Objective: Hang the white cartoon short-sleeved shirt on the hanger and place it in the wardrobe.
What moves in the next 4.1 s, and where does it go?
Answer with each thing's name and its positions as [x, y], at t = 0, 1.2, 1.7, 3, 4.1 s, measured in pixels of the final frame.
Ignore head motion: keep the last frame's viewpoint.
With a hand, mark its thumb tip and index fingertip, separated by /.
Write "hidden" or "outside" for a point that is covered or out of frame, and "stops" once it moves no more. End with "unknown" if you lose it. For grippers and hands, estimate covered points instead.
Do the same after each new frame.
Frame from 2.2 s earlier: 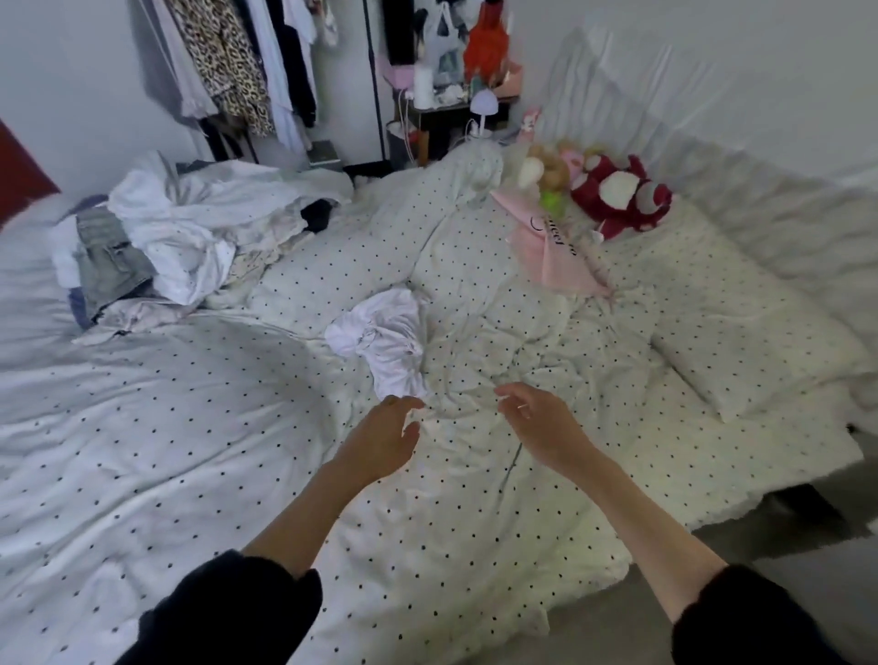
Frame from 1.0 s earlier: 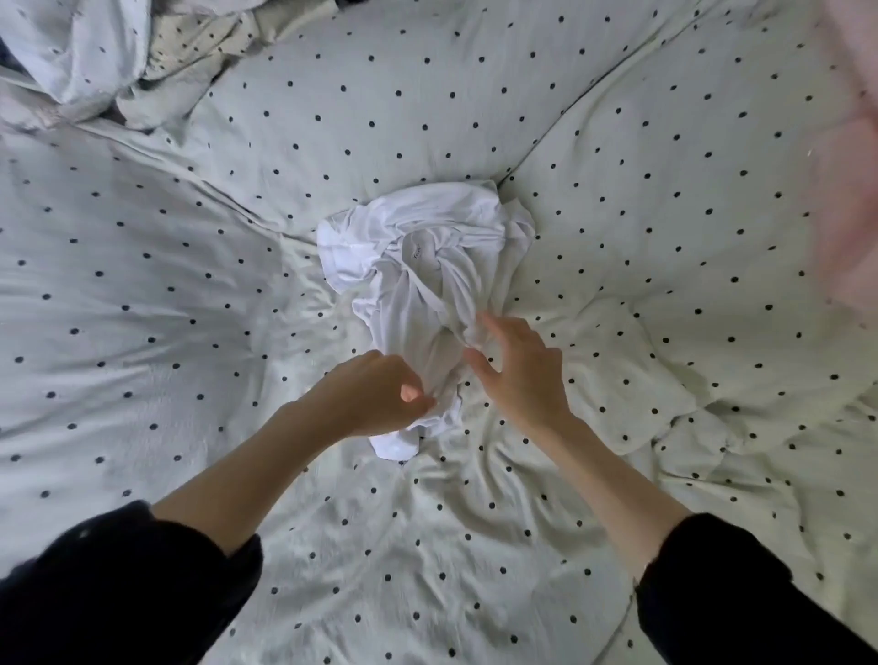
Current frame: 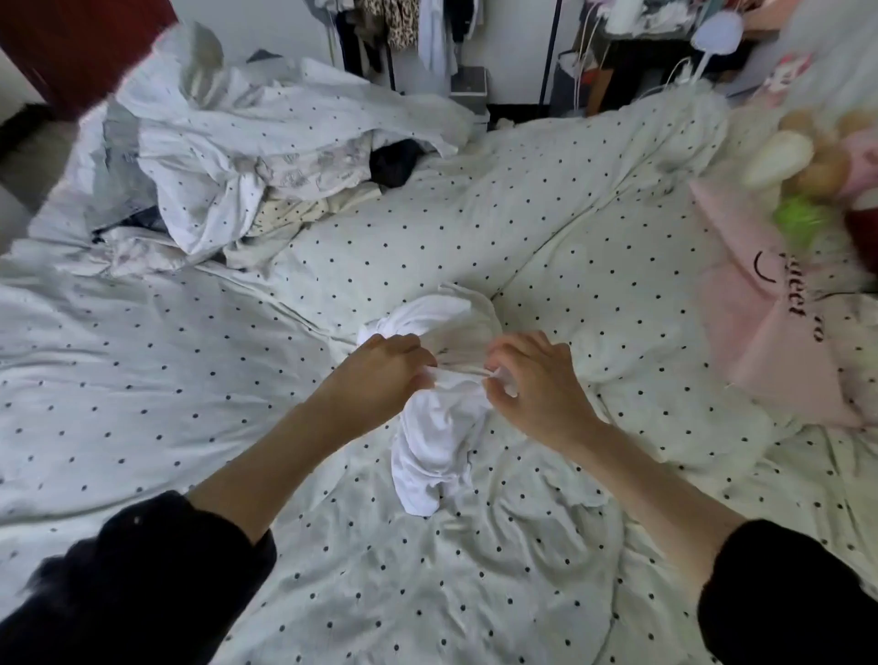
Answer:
white cartoon bear T-shirt: [436, 391] hidden hidden hidden outside

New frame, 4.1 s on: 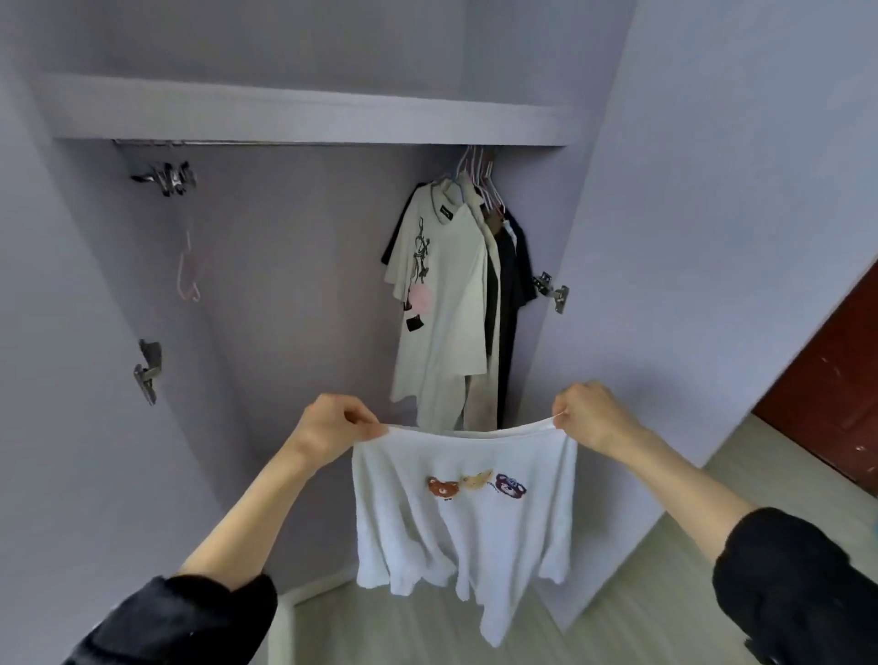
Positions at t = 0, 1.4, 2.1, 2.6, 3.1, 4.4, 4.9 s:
white cartoon bear T-shirt: [466, 514] [351, 344] [260, 348] [227, 334] [230, 329] [225, 333] [234, 338]
pink hanger: [187, 267] [187, 267] [187, 267] [187, 267] [186, 250] [174, 256] [231, 259]
left hand: [387, 425]/[379, 430] [236, 331]/[236, 339] [176, 273]/[174, 260] [142, 261]/[154, 254] [134, 259]/[148, 253] [138, 267]/[146, 261] [154, 268]/[166, 259]
right hand: [567, 414]/[553, 421] [363, 251]/[371, 262] [269, 265]/[275, 277] [165, 223]/[159, 235] [187, 230]/[203, 233] [159, 217]/[155, 220] [227, 225]/[208, 216]

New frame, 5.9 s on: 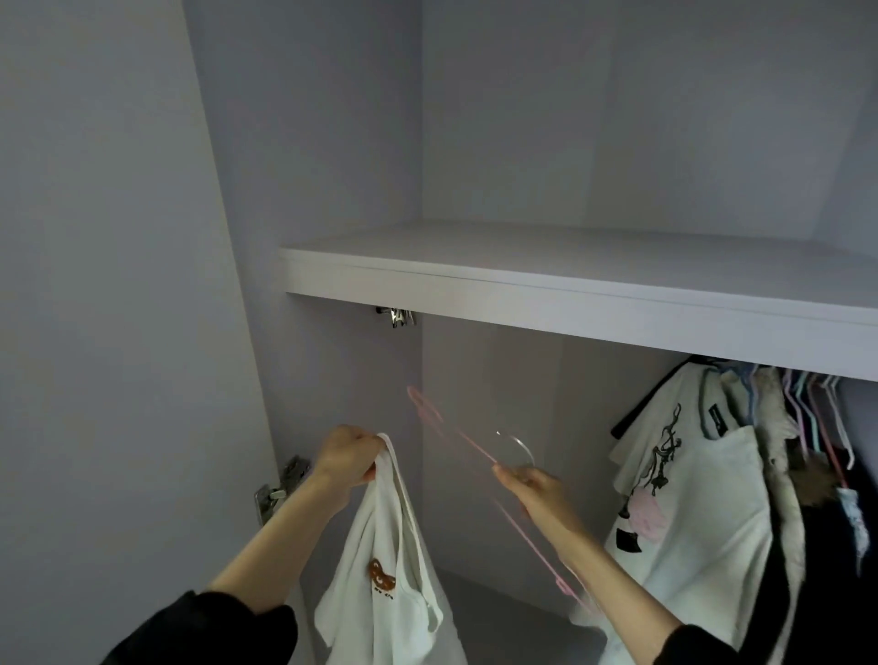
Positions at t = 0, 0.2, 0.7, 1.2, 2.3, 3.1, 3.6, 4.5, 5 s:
white cartoon bear T-shirt: [387, 576] [400, 594] [357, 602] [330, 589] [407, 575] [415, 550] [437, 575] [443, 549] [438, 551]
pink hanger: [501, 487] [533, 532] [528, 491] [502, 489] [534, 483] [525, 406] [443, 418] [407, 397] [408, 403]
left hand: [373, 454]/[381, 447] [375, 461]/[382, 459] [348, 433]/[345, 445] [338, 423]/[339, 436] [456, 420]/[452, 423] [437, 363]/[446, 370] [360, 400]/[372, 403] [334, 408]/[345, 413] [328, 410]/[343, 412]
right hand: [497, 467]/[510, 492] [538, 476]/[536, 504] [560, 427]/[553, 457] [540, 420]/[532, 456] [535, 400]/[521, 433] [479, 565]/[483, 528] [577, 509]/[578, 505] [571, 461]/[613, 477] [563, 448]/[618, 458]

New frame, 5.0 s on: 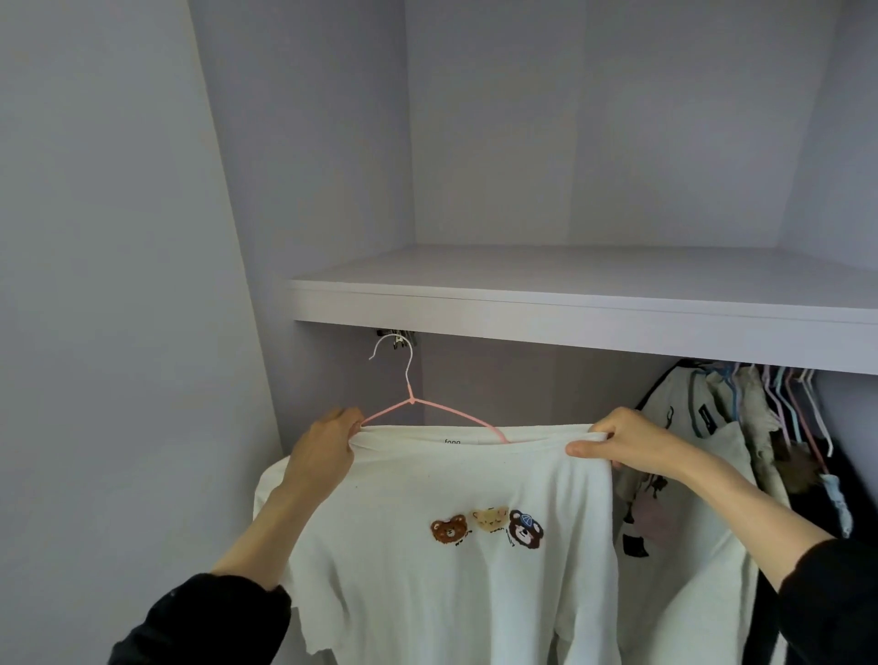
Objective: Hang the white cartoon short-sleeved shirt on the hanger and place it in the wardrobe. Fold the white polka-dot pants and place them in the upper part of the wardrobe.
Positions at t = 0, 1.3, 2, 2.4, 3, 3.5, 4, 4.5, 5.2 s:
white cartoon bear T-shirt: [453, 555] [534, 591] [554, 618] [617, 606] [658, 509] [662, 506] [686, 518] [691, 538] [691, 538]
pink hanger: [418, 414] [535, 448] [557, 457] [636, 456] [700, 394] [694, 388] [708, 395] [723, 391] hidden
left hand: [340, 428]/[355, 430] [435, 445]/[442, 449] [467, 437]/[478, 446] [530, 429]/[554, 394] [548, 376]/[610, 314] [552, 376]/[610, 313] [550, 385]/[607, 314] [638, 535]/[655, 483] unknown
right hand: [563, 451]/[614, 456] [531, 414]/[534, 438] [615, 473]/[604, 480] [675, 479]/[654, 472] [689, 417]/[681, 397] [690, 411]/[680, 397] [717, 419]/[721, 413] [784, 548]/[773, 530] unknown

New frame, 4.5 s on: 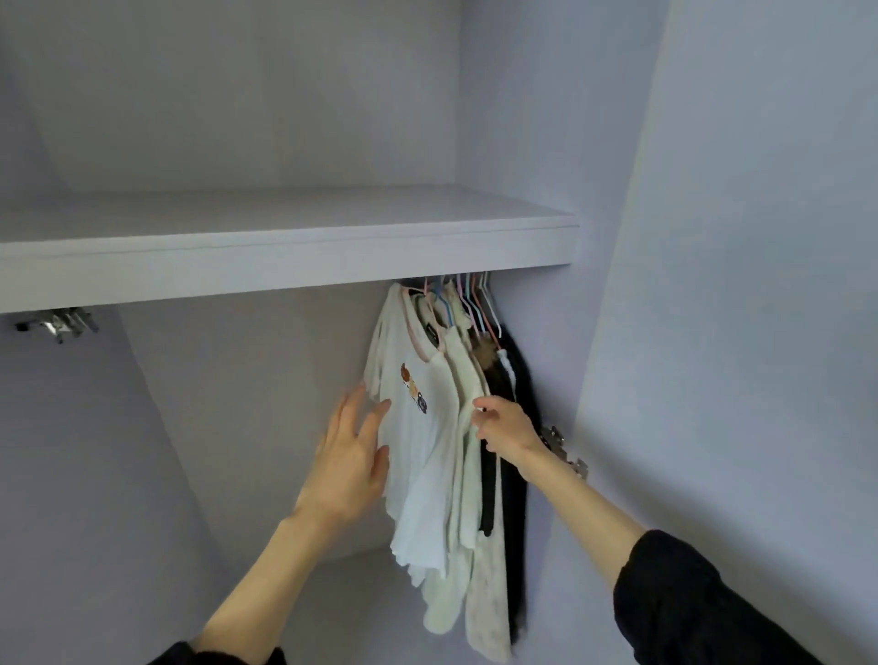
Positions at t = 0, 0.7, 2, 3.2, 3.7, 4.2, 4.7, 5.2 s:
left hand: [377, 448]/[384, 398] outside unknown
right hand: [475, 412]/[470, 402] outside unknown

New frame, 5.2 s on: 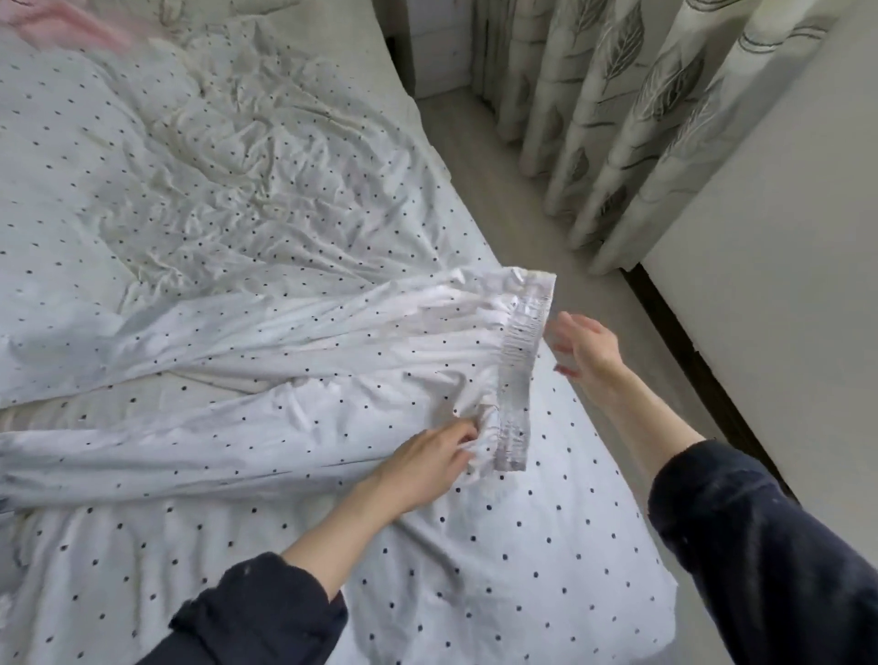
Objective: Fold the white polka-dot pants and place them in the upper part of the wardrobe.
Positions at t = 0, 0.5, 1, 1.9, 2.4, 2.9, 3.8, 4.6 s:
white polka-dot pants: [288, 384] [284, 396] [336, 404] [331, 388] [331, 388] [331, 388] [319, 383] [290, 420]
left hand: [468, 448]/[474, 427] [379, 545]/[418, 461] [551, 514]/[577, 488] [184, 549]/[220, 488] [24, 505]/[17, 435] outside outside outside
right hand: [557, 316]/[555, 320] [508, 448]/[518, 450] [667, 483]/[657, 479] [314, 540]/[331, 496] [100, 520]/[133, 470] [54, 454]/[77, 413] [26, 504]/[42, 476] [61, 627]/[63, 563]

